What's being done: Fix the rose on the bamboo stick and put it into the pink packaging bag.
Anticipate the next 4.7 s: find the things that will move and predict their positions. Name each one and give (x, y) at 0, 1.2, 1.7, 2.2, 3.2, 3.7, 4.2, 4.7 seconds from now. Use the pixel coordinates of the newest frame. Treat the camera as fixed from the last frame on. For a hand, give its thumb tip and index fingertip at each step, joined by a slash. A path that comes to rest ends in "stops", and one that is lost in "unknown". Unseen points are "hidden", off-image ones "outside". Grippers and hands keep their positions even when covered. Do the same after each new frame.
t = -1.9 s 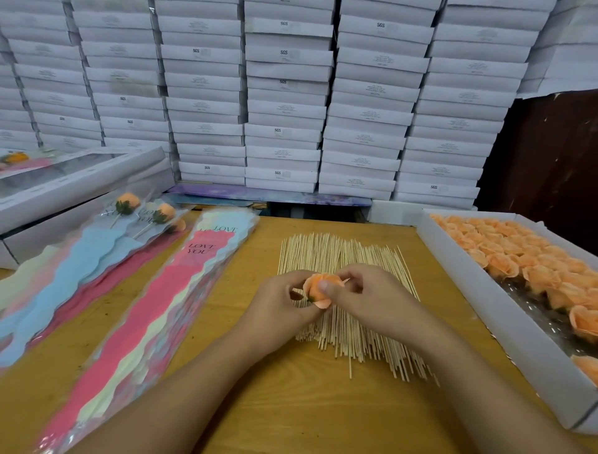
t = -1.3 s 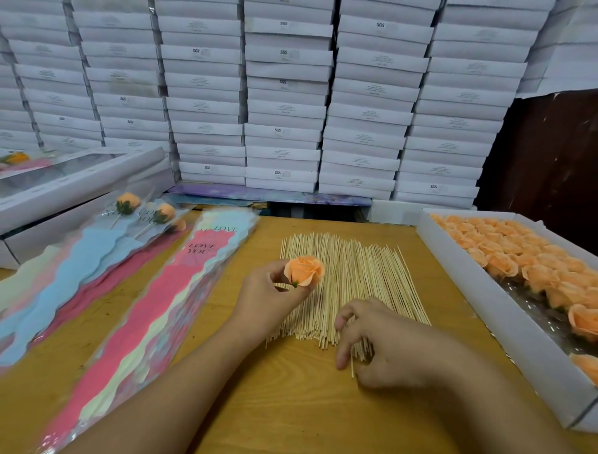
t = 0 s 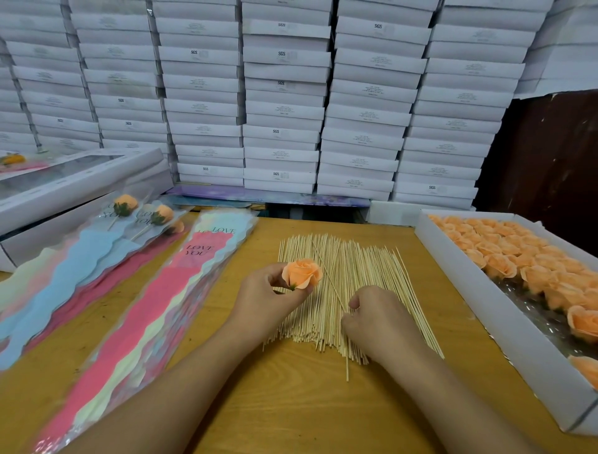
orange rose head: (302, 274) (260, 249) (248, 244) (245, 244) (246, 246) (239, 245) stops
thin bamboo stick: (336, 295) (365, 275) (355, 288) (355, 292) (352, 293) (349, 287) stops
left hand: (312, 283)/(310, 270) (272, 251)/(277, 252) (259, 245)/(268, 248) (257, 243)/(265, 246) (258, 244)/(265, 246) (253, 245)/(260, 248) stops
right hand: (351, 313)/(353, 310) (410, 307)/(401, 305) (411, 313)/(400, 311) (411, 320)/(400, 321) (405, 317)/(396, 320) (392, 307)/(394, 312) (396, 295)/(395, 311) (392, 300)/(396, 309)

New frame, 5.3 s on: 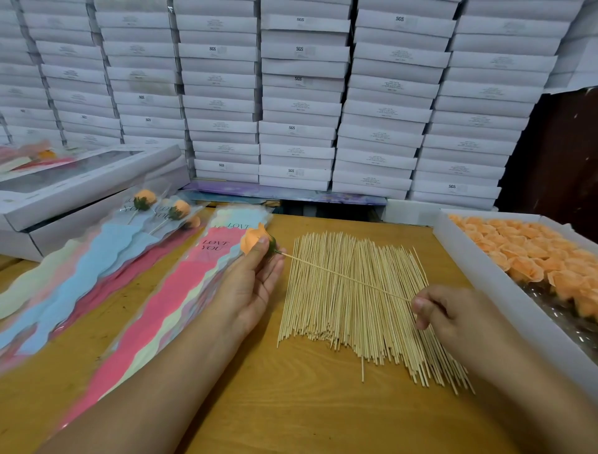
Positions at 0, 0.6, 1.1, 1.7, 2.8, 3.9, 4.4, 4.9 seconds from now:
orange rose head: (257, 242) (252, 234) (355, 143) (386, 156) (384, 159) (386, 167) (328, 177) (373, 166)
thin bamboo stick: (365, 285) (367, 325) (400, 283) (406, 287) (405, 289) (410, 287) (379, 307) (398, 293)
pink LOVE YOU packaging bag: (154, 317) (154, 317) (154, 317) (156, 315) (174, 324) (382, 376) (369, 371) (370, 384)
left hand: (270, 242)/(277, 243) (268, 228)/(280, 236) (226, 242)/(223, 242) (199, 274)/(171, 277) (188, 258)/(190, 260) (366, 359)/(369, 347) (341, 287)/(338, 285) (357, 303)/(363, 300)
right hand: (413, 299)/(417, 326) (385, 349)/(381, 356) (409, 324)/(394, 315) (409, 324)/(395, 310) (406, 321)/(395, 311) (410, 309)/(397, 301) (385, 339)/(374, 332) (399, 316)/(386, 309)

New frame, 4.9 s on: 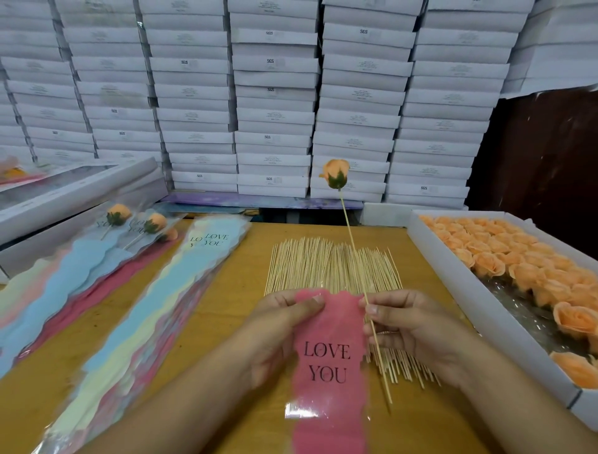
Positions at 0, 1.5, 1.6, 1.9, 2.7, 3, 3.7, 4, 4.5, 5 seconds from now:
orange rose head: (335, 173) (373, 87) (368, 97) (360, 108) (350, 131) (348, 136) (351, 171) (340, 176) (351, 185) (334, 217)
thin bamboo stick: (364, 294) (367, 180) (364, 187) (358, 199) (336, 240) (337, 246) (331, 298) (327, 315) (327, 328) (321, 343)
pink LOVE YOU packaging bag: (329, 384) (313, 391) (313, 391) (312, 390) (311, 384) (316, 385) (314, 383) (314, 383) (311, 382) (308, 382)
left hand: (327, 306)/(332, 303) (334, 326)/(321, 309) (333, 326)/(321, 310) (329, 323)/(317, 307) (329, 312)/(324, 298) (334, 320)/(329, 300) (331, 322)/(323, 304) (332, 320)/(329, 304) (333, 321)/(322, 303) (330, 319)/(331, 307)
right hand: (365, 316)/(355, 310) (356, 221)/(355, 219) (356, 226)/(355, 224) (351, 237)/(351, 234) (324, 260)/(323, 255) (331, 238)/(329, 237) (329, 252)/(328, 257) (324, 262)/(321, 267) (337, 229)/(335, 232) (322, 263)/(319, 269)

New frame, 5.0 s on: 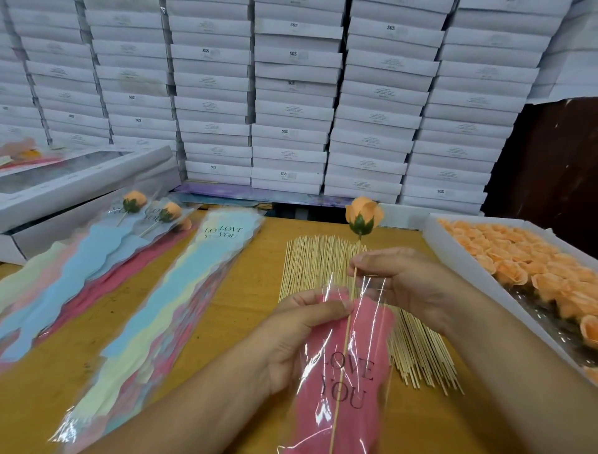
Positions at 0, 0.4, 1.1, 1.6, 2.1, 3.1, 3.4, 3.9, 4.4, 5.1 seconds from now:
orange rose head: (363, 215) (363, 221) (365, 239) (344, 270) (338, 279) (334, 312) (331, 320) (325, 332) (319, 314) (355, 273)
thin bamboo stick: (346, 344) (349, 346) (345, 357) (333, 370) (327, 376) (319, 390) (316, 396) (308, 400) (326, 380) (354, 328)
pink LOVE YOU packaging bag: (341, 384) (342, 381) (340, 383) (333, 380) (328, 381) (321, 383) (321, 382) (313, 383) (325, 377) (352, 356)
left hand: (358, 320)/(358, 307) (358, 322)/(358, 309) (358, 322)/(352, 304) (346, 307)/(343, 301) (343, 296)/(336, 291) (337, 291)/(327, 286) (337, 294)/(322, 283) (330, 288)/(321, 281) (311, 276)/(315, 272) (348, 306)/(347, 306)
right hand: (348, 262)/(345, 268) (351, 247)/(351, 253) (367, 208)/(362, 204) (340, 255)/(337, 247) (337, 264)/(331, 260) (345, 239)/(322, 257) (340, 238)/(319, 256) (332, 248)/(315, 262) (319, 325)/(314, 331) (343, 305)/(339, 303)

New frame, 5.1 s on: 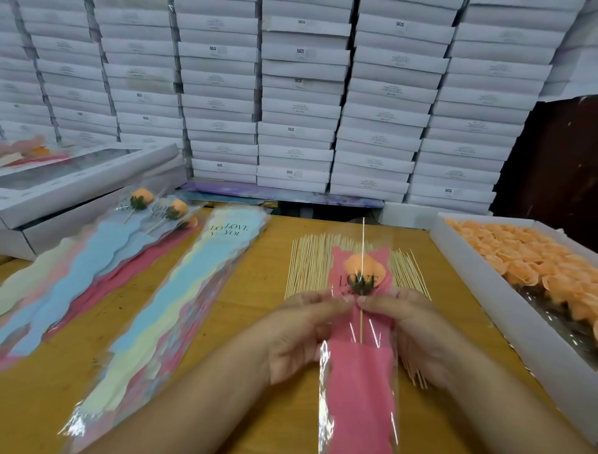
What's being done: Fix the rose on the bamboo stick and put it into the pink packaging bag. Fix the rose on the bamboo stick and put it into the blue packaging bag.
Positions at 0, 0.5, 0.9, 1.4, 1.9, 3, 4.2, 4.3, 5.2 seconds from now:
orange rose head: (363, 272) (364, 259) (370, 253) (363, 241) (368, 234) (371, 230) (169, 206) (161, 205) (163, 204)
thin bamboo stick: (362, 328) (362, 305) (367, 302) (360, 290) (364, 284) (363, 271) hidden hidden hidden
pink LOVE YOU packaging bag: (360, 356) (366, 347) (372, 342) (371, 335) (373, 331) (368, 329) (115, 270) (105, 267) (93, 272)
left hand: (356, 305)/(355, 305) (368, 334)/(369, 331) (372, 357)/(381, 348) (375, 357)/(383, 350) (376, 371)/(384, 364) (363, 339)/(370, 335) unknown
right hand: (351, 305)/(347, 302) (353, 296)/(347, 299) (358, 294)/(359, 295) (355, 302)/(350, 299) (355, 302)/(351, 299) (389, 269)/(356, 287) (403, 273)/(374, 283) stops

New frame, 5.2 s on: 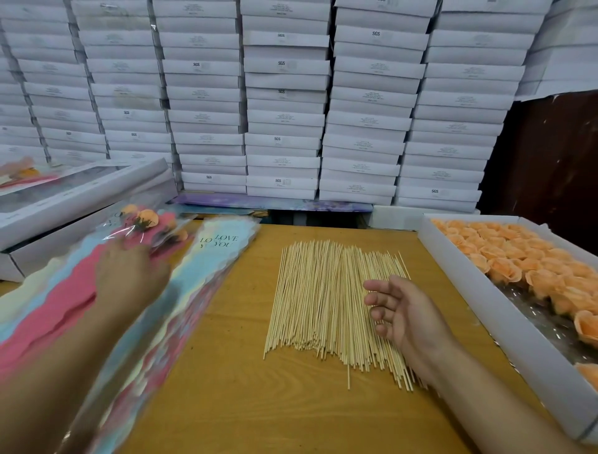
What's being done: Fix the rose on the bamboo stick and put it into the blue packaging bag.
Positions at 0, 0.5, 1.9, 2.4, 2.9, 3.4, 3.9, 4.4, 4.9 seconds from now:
orange rose head: (589, 374) (589, 374) (589, 374) (586, 348) (584, 326) (389, 301) (338, 303) (304, 278) (305, 279)
left hand: (161, 260)/(155, 256) (326, 299)/(314, 279) unknown

